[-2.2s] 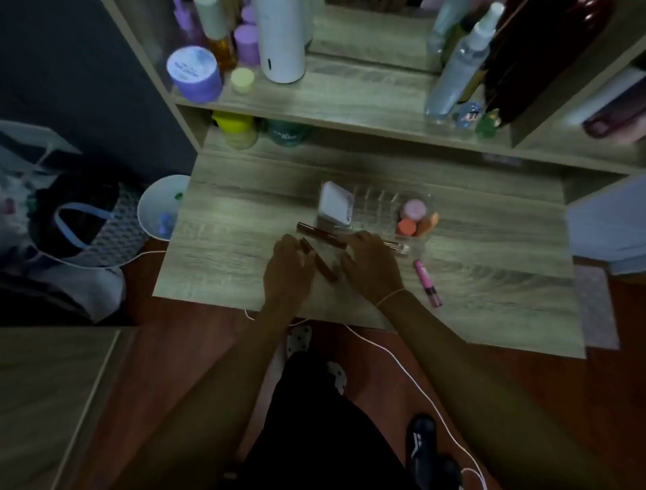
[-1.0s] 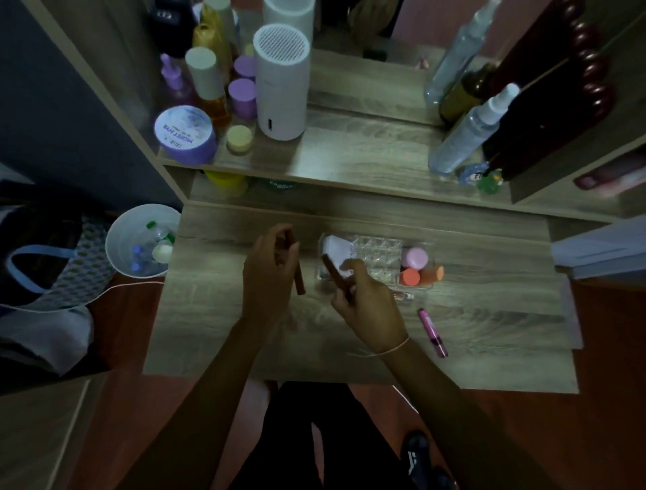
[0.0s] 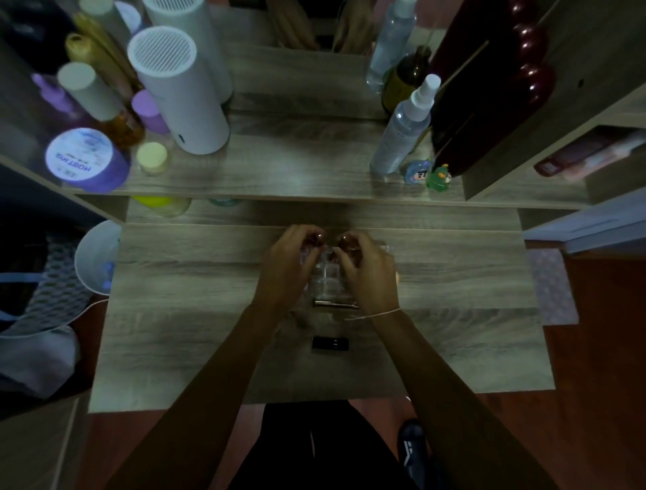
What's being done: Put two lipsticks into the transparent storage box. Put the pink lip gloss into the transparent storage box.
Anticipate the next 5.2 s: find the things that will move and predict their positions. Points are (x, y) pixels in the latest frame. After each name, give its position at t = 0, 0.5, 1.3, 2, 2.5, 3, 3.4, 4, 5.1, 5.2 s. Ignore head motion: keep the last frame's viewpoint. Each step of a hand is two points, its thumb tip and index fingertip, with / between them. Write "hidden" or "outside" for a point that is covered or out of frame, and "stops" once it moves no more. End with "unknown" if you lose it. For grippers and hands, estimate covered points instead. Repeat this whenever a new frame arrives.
pink lip gloss: hidden hidden hidden (393, 333) (394, 332) (389, 299) (371, 261) (360, 254) (352, 254) (352, 255)
slim silver-capped cosmetic tube: (335, 304) (335, 304) (335, 304) (321, 305) (319, 291) (317, 274) (315, 258) (316, 263) stops
left hand: (319, 248)/(321, 233) (320, 254)/(320, 238) (318, 261)/(302, 231) (359, 323)/(367, 306) (350, 329)/(357, 308) (331, 286)/(337, 268) (318, 266)/(317, 247) (321, 271)/(317, 253) (326, 276)/(315, 251) (326, 277)/(314, 253)
right hand: (337, 250)/(343, 238) (332, 255)/(336, 239) (353, 271)/(367, 242) (389, 342)/(402, 320) (392, 343)/(399, 336) (375, 300)/(386, 293) (364, 259)/(369, 255) (348, 263)/(354, 253) (347, 266)/(357, 238) (346, 269)/(360, 240)

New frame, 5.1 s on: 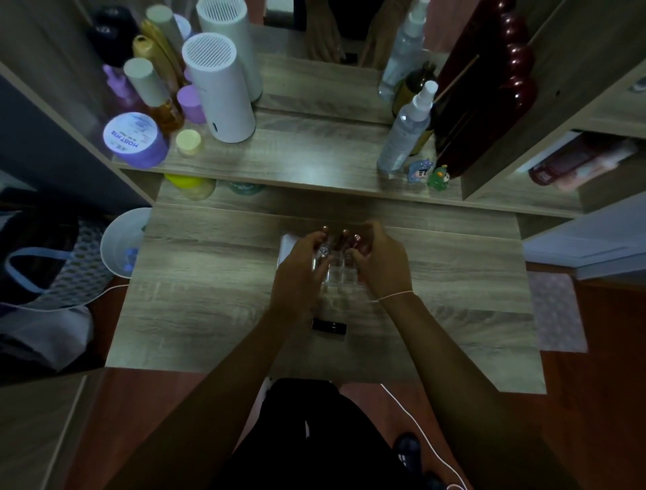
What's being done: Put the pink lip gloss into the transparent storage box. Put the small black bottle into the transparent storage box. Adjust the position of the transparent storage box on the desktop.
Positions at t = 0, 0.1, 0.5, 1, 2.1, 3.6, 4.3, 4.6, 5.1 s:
small black bottle: (329, 326) (329, 326) (329, 326) (324, 326) (346, 258) stops
left hand: (329, 258)/(322, 236) (329, 260)/(320, 237) (304, 302)/(306, 280) (295, 327)/(284, 294) (287, 318)/(272, 290) (286, 318)/(272, 288) (285, 317)/(273, 289) (288, 314)/(270, 288) (293, 301)/(277, 270)
right hand: (350, 253)/(361, 228) (349, 255)/(363, 228) (346, 294)/(346, 284) (324, 334)/(321, 313) (342, 273)/(340, 255) (339, 261)/(339, 251) (335, 274)/(338, 250) (341, 285)/(344, 264) (375, 309)/(398, 284)

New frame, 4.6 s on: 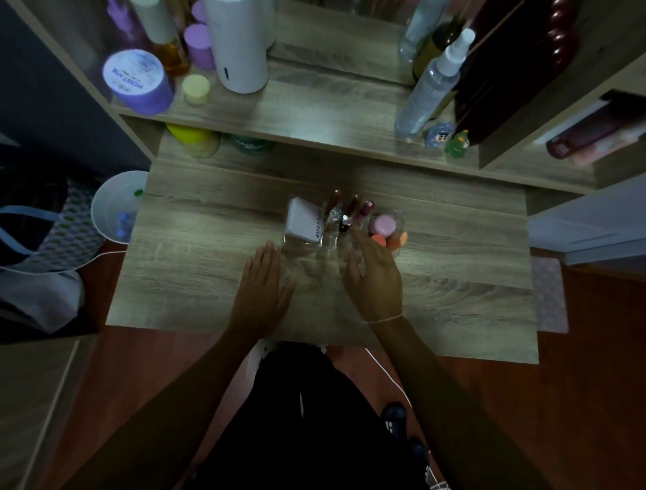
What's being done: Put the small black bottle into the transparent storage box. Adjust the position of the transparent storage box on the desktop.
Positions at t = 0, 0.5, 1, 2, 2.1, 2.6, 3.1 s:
transparent storage box: (343, 229) (343, 229) (343, 229) (357, 231) (367, 232) (427, 236) (448, 226)
left hand: (294, 279)/(275, 253) (301, 265)/(284, 235) (305, 263)/(287, 232) (315, 264)/(302, 230) (325, 266)/(312, 231) (382, 274)/(371, 233) (406, 265)/(395, 226)
right hand: (352, 250)/(355, 230) (381, 277)/(406, 254) (377, 279)/(399, 248) (401, 263)/(412, 247) (409, 264)/(422, 249) (467, 268)/(475, 261) (486, 256)/(499, 242)

